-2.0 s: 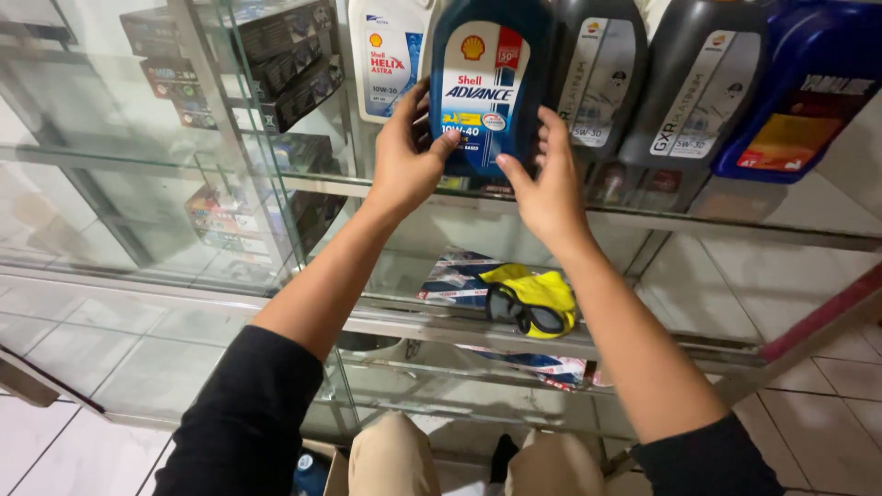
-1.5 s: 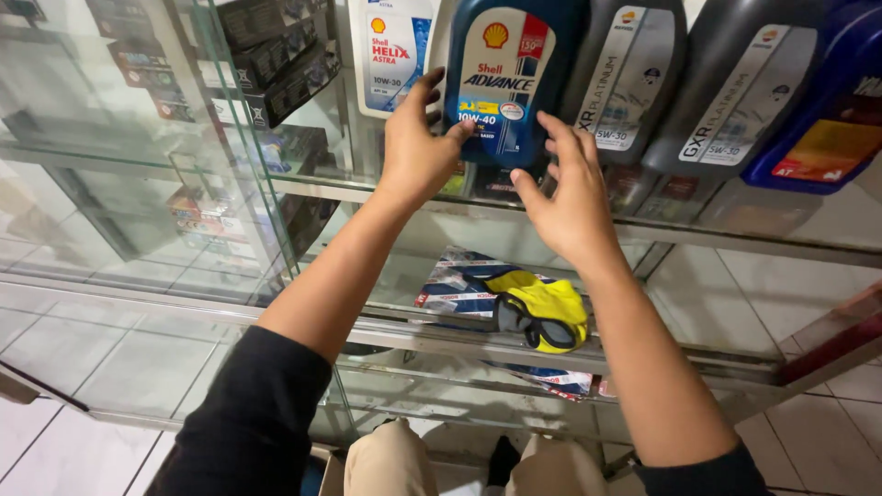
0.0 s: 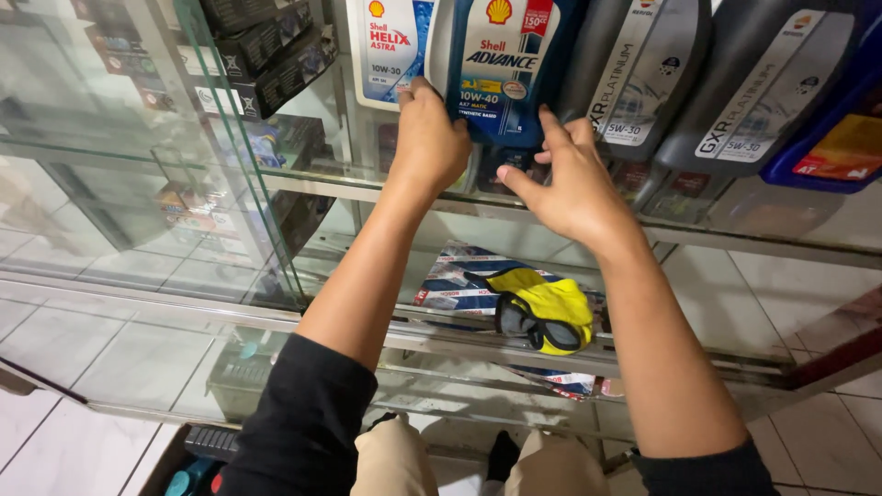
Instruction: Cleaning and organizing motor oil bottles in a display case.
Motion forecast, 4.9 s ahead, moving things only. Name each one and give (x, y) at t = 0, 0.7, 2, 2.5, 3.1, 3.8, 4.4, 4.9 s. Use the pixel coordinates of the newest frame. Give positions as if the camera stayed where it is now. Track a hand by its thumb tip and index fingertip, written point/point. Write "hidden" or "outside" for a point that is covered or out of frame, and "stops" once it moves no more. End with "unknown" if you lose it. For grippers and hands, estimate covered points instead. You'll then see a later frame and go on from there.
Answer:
blue Shell Advance oil bottle: (504, 58) (501, 65) (513, 149) stops
blue Shell Helix HX7 oil bottle: (295, 471) (295, 471) (295, 471) (295, 471) outside (290, 493) (349, 488) (459, 430)
left hand: (453, 122)/(430, 90) (447, 128)/(433, 96) (456, 205)/(457, 176) (176, 425)/(165, 417) outside/(290, 495) (276, 495)/(281, 479) (297, 484)/(284, 428) (462, 492)/(457, 463)
right hand: (507, 175)/(544, 112) (505, 182)/(542, 124) (505, 234)/(501, 228) (385, 409)/(380, 401) (328, 474)/(314, 478) (316, 472)/(305, 473) outside/(374, 468) outside/(495, 485)

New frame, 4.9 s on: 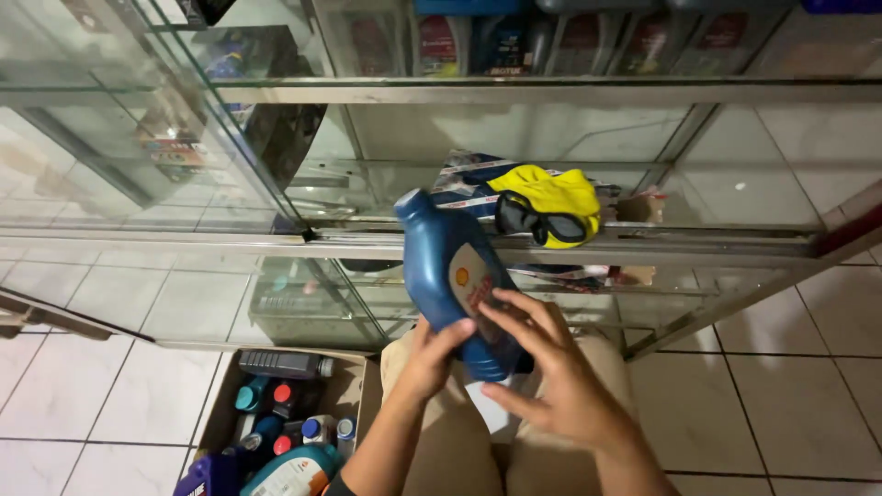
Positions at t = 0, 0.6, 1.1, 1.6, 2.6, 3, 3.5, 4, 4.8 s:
blue Shell Helix HX7 oil bottle: (460, 287) (493, 294) (489, 307) (502, 322) (519, 302) (509, 310) (521, 294) (492, 296) (507, 297)
yellow and grey cloth: (546, 207) (553, 199) (503, 324) (550, 276) (602, 255) (564, 255) (457, 326) (555, 316) (615, 290)
left hand: (463, 330)/(460, 312) (450, 306)/(480, 302) (478, 365)/(485, 307) (494, 389)/(500, 308) (531, 352)/(482, 303) (530, 357)/(473, 320) (506, 346)/(470, 303) (507, 335)/(470, 294) (447, 267)/(461, 228)
right hand: (484, 390)/(481, 311) (565, 218)/(567, 192) (502, 371)/(488, 322) (564, 291)/(569, 261) (626, 292)/(631, 259) (565, 265)/(601, 232) (457, 337)/(459, 328) (546, 331)/(541, 326) (602, 282)/(606, 273)

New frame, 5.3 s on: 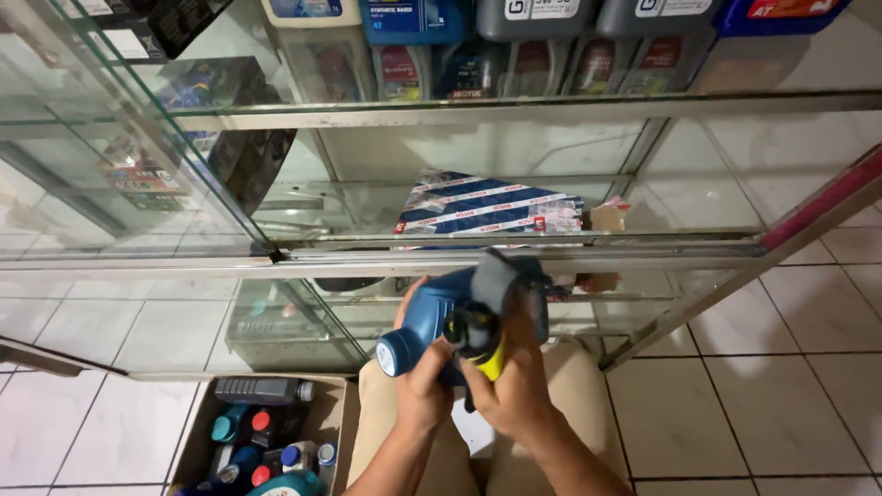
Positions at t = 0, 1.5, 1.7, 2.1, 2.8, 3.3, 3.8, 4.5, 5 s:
blue Shell Helix HX7 oil bottle: (455, 314) (485, 290) (462, 295) (469, 283) (487, 303) (484, 281) (442, 282) (451, 276) (491, 269)
yellow and grey cloth: (493, 314) (582, 352) (553, 359) (551, 340) (571, 295) (453, 326) (464, 352) (542, 333) (539, 361)
left hand: (449, 345)/(428, 284) (471, 347)/(459, 292) (463, 324)/(463, 319) (482, 384)/(448, 289) (480, 405)/(462, 307) (473, 390)/(455, 316) (442, 378)/(407, 297) (460, 360)/(430, 288) (472, 332)/(461, 288)
right hand: (466, 358)/(467, 315) (561, 359)/(568, 338) (547, 363)/(537, 350) (556, 327)/(548, 313) (560, 283)/(561, 280) (445, 356)/(435, 312) (442, 375)/(489, 293) (543, 321)/(532, 301) (517, 355)/(530, 330)

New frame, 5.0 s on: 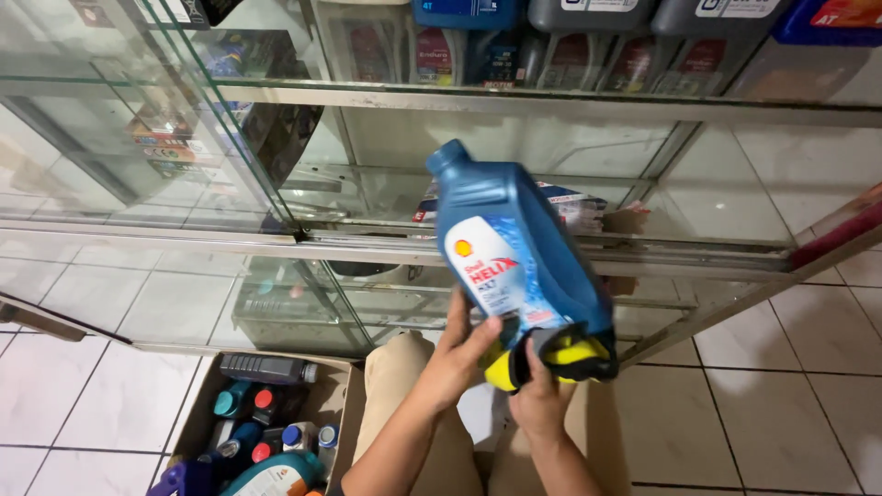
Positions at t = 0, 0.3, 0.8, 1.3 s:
blue Shell Helix HX7 oil bottle: (514, 262) (495, 275) (486, 296) (499, 282)
yellow and grey cloth: (554, 357) (553, 365) (542, 329) (484, 369)
left hand: (496, 323)/(483, 279) (504, 331)/(448, 268) (450, 367)/(482, 316) (460, 357)/(490, 326)
right hand: (533, 349)/(547, 326) (513, 335)/(527, 318) (527, 357)/(534, 323) (481, 368)/(470, 316)

